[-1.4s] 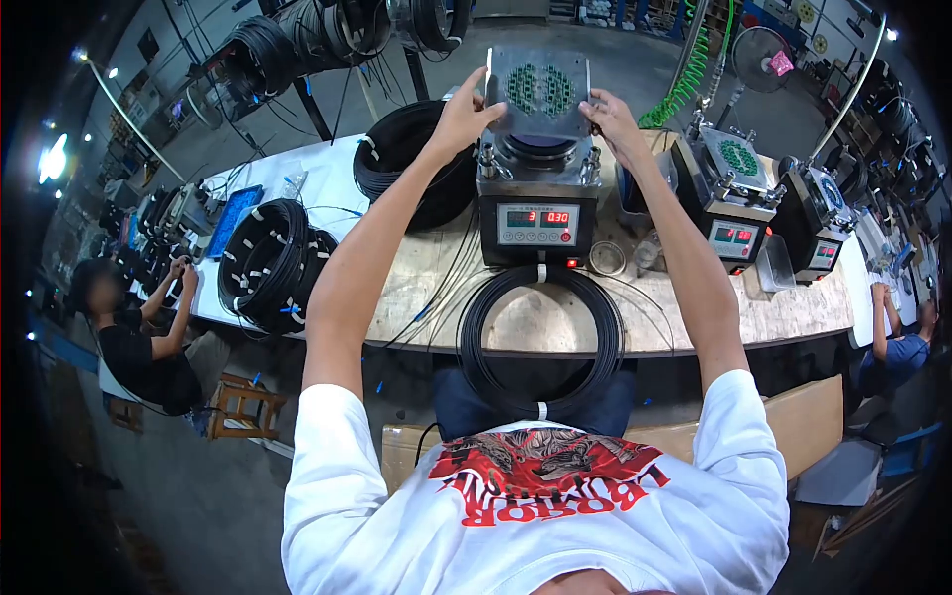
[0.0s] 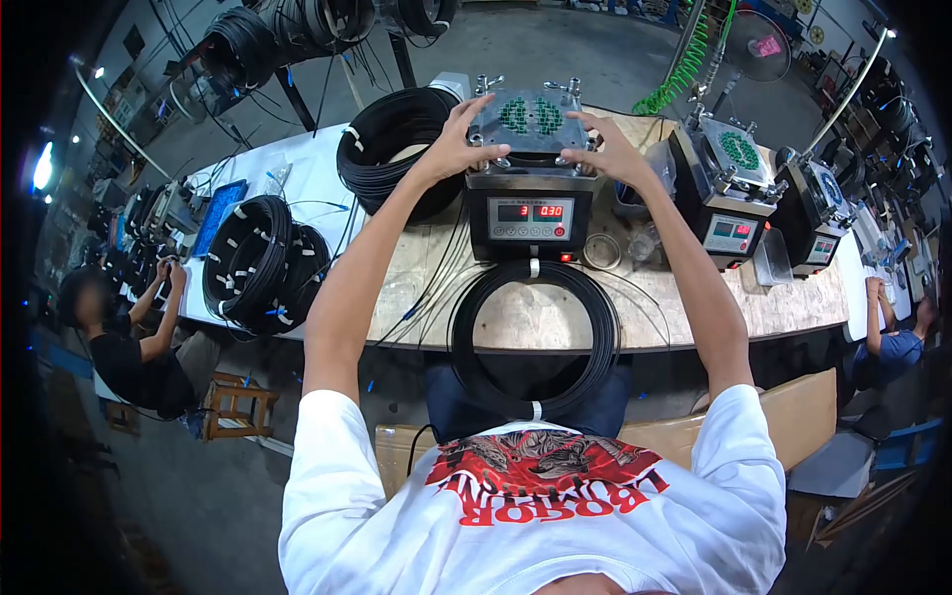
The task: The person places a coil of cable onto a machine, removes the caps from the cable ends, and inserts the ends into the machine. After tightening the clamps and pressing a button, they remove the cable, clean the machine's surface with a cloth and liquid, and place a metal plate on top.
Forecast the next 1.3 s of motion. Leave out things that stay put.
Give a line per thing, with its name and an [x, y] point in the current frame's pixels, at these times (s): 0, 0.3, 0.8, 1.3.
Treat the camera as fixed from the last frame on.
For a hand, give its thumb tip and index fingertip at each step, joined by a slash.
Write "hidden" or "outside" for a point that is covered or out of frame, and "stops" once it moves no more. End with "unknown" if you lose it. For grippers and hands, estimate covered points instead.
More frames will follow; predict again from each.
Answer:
left hand: [507, 152]/[492, 97] [497, 136]/[519, 111] [510, 94]/[513, 71] [508, 89]/[502, 65]
right hand: [564, 158]/[568, 115] [557, 153]/[560, 110] [546, 91]/[554, 82] [543, 85]/[551, 81]

